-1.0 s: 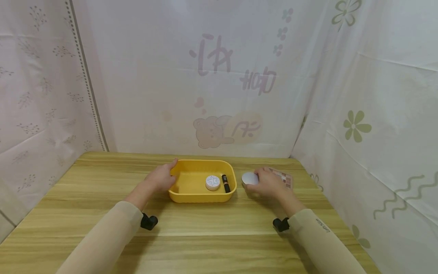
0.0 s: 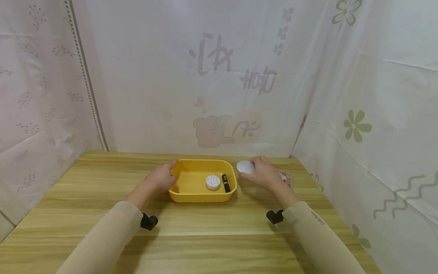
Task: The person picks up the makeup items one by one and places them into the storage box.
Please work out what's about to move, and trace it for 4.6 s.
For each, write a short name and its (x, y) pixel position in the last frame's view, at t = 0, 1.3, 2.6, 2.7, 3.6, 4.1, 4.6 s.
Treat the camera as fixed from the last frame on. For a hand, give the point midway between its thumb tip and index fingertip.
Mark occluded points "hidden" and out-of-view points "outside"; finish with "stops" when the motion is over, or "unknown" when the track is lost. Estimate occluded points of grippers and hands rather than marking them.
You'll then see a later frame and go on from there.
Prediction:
round white compact mirror: (246, 167) (221, 163) (195, 175) (194, 176) (188, 181) stops
right hand: (253, 168) (229, 165) (203, 177) (201, 178) (196, 183) (199, 181) (201, 177)

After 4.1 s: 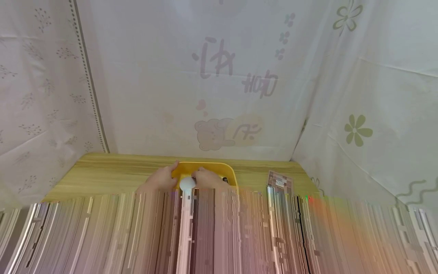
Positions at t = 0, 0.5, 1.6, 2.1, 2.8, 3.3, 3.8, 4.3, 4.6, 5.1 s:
right hand: (200, 184) (202, 180) (213, 173) (225, 170) (246, 169) (266, 171) (280, 178) (282, 189) (283, 193) (280, 195)

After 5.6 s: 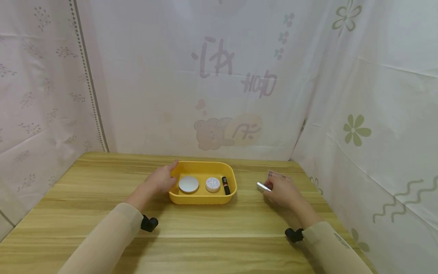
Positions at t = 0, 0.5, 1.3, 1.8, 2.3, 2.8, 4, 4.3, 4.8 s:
slim silver lipstick tube: (266, 188) (251, 176) (228, 178) (218, 183) (216, 187) (213, 194) hidden hidden hidden
right hand: (272, 190) (258, 178) (234, 180) (226, 184) (224, 189) (223, 190) (224, 188) (225, 185) (237, 175)

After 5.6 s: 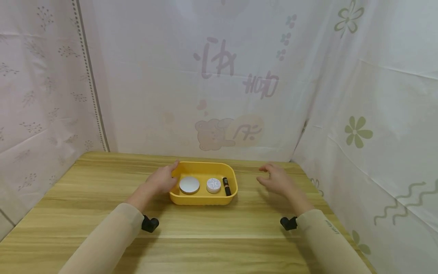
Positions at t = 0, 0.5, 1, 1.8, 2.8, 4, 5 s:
pink eyeshadow palette: (280, 182) (278, 181) (278, 182) (277, 182) (277, 183) (266, 174) (248, 161)
right hand: (265, 174) (279, 178) (285, 181) (288, 183) (290, 186) (277, 178) (258, 165)

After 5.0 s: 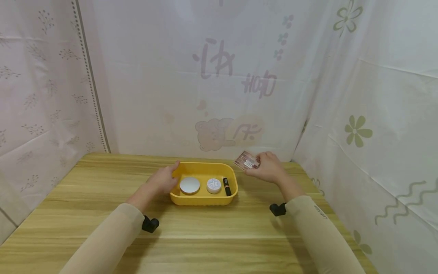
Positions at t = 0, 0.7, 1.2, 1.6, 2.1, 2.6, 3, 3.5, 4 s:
pink eyeshadow palette: (248, 161) (231, 163) (216, 167) (206, 172) (198, 179) (190, 182) (191, 183) (190, 183) hidden
right hand: (258, 165) (242, 166) (228, 169) (218, 173) (208, 178) (202, 181) stops

